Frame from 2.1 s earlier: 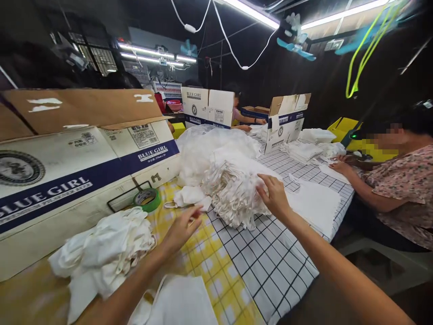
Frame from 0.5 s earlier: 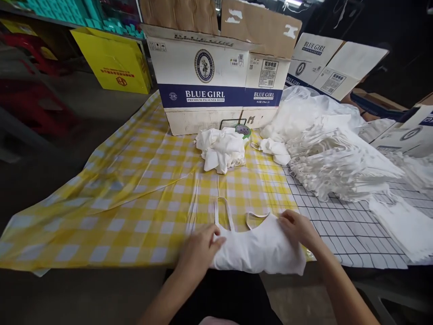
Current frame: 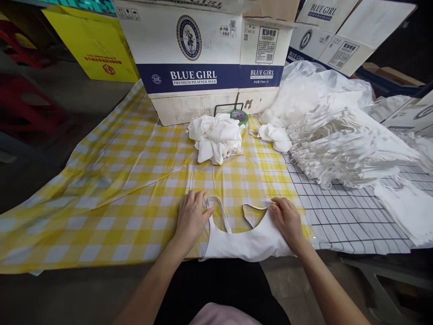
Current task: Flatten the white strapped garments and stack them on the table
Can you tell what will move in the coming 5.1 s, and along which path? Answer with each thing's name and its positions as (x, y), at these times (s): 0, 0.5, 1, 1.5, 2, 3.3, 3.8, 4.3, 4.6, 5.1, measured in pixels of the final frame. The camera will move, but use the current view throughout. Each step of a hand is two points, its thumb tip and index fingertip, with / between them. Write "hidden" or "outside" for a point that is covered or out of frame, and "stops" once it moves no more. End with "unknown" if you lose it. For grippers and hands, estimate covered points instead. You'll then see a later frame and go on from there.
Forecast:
white strapped camisole: (245, 243) (244, 241) (249, 159) (225, 187) (224, 188) (222, 180) (226, 181) (225, 179) (225, 178) (218, 184)
left hand: (212, 207)/(208, 196) (208, 181)/(205, 182) (191, 146)/(195, 134) (186, 219)/(205, 212) (188, 225)/(204, 220) (259, 192)/(257, 197) (252, 189)/(250, 194) (248, 192)/(248, 198) (238, 191)/(242, 188) (211, 188)/(209, 183)
right hand: (272, 206)/(271, 203) (269, 194)/(269, 197) (321, 160)/(326, 152) (282, 224)/(269, 216) (285, 228)/(273, 215) (293, 213)/(283, 208) (286, 209)/(276, 209) (255, 197)/(250, 202) (249, 197)/(246, 203) (237, 190)/(238, 185)

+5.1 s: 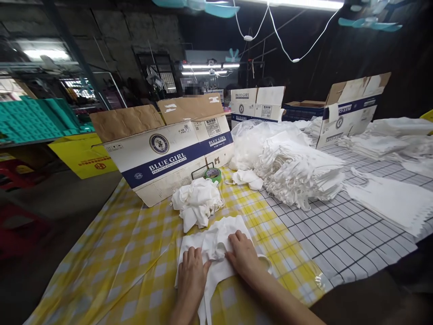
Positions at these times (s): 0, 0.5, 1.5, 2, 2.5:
white strapped camisole: (215, 248) (220, 248) (234, 267) (232, 259) (237, 237)
left hand: (205, 260)/(203, 253) (210, 251)/(211, 247) (235, 247)/(238, 237) (228, 237)/(233, 230) (239, 236)/(240, 225)
right hand: (231, 251)/(230, 244) (231, 258)/(228, 255) (232, 244)/(227, 243) (232, 242)/(228, 239) (237, 228)/(238, 230)

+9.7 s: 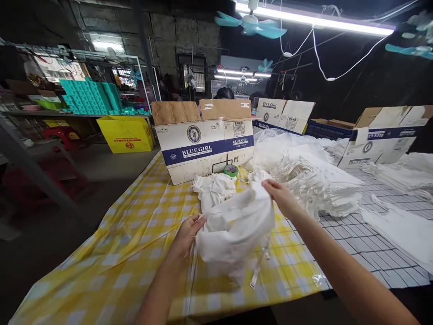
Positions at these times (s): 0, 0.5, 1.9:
white strapped camisole: (235, 233) (230, 255) (247, 219)
left hand: (206, 221)/(208, 219) (209, 246)/(213, 237) (180, 207)/(178, 214)
right hand: (265, 187)/(263, 192) (243, 217)/(231, 216) (303, 186)/(306, 197)

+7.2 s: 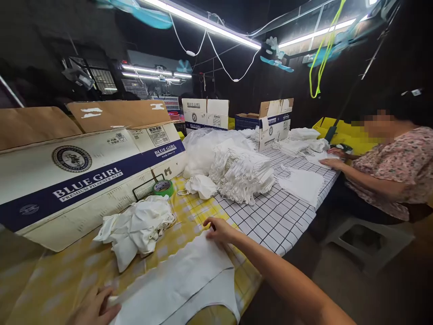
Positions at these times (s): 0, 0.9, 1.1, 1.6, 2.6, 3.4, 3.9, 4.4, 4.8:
white strapped camisole: (181, 284) (171, 299) (171, 300) (179, 303) (178, 304) (169, 287) (176, 283) (184, 283) (180, 285)
left hand: (121, 300)/(118, 296) (118, 308)/(124, 309) (118, 321)/(122, 310) (129, 315)/(130, 306) (139, 318)/outside outside outside/(133, 324) outside (135, 292)/(130, 299)
right hand: (209, 240)/(205, 229) (213, 235)/(214, 237) (217, 240)/(217, 234) (221, 239)/(222, 232) (215, 234)/(219, 241) (224, 252)/(218, 248) (232, 247)/(228, 247) (235, 249)/(229, 250) (221, 242)/(217, 227)

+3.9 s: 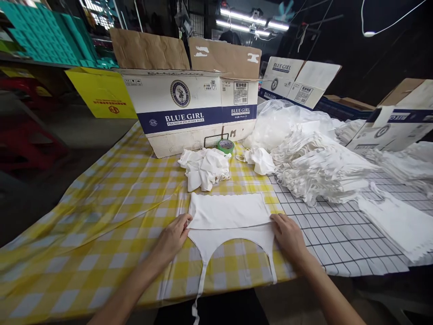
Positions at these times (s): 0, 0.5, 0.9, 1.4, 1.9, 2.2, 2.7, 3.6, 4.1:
white strapped camisole: (230, 218) (235, 222) (234, 222) (234, 222) (226, 222) (226, 222) (226, 222) (226, 222) (227, 229)
left hand: (186, 228)/(192, 222) (189, 235)/(199, 233) (196, 204)/(191, 206) (200, 205)/(197, 207) (201, 214)/(201, 197) (202, 215)/(199, 197) (203, 221)/(203, 201) (244, 244)/(248, 223) (264, 252)/(268, 231)
right hand: (277, 224)/(271, 220) (278, 226)/(271, 223) (269, 213)/(268, 199) (267, 206)/(270, 195) (249, 212)/(248, 198) (255, 210)/(257, 196) (259, 215)/(257, 201) (286, 293)/(285, 293) (290, 307)/(282, 307)

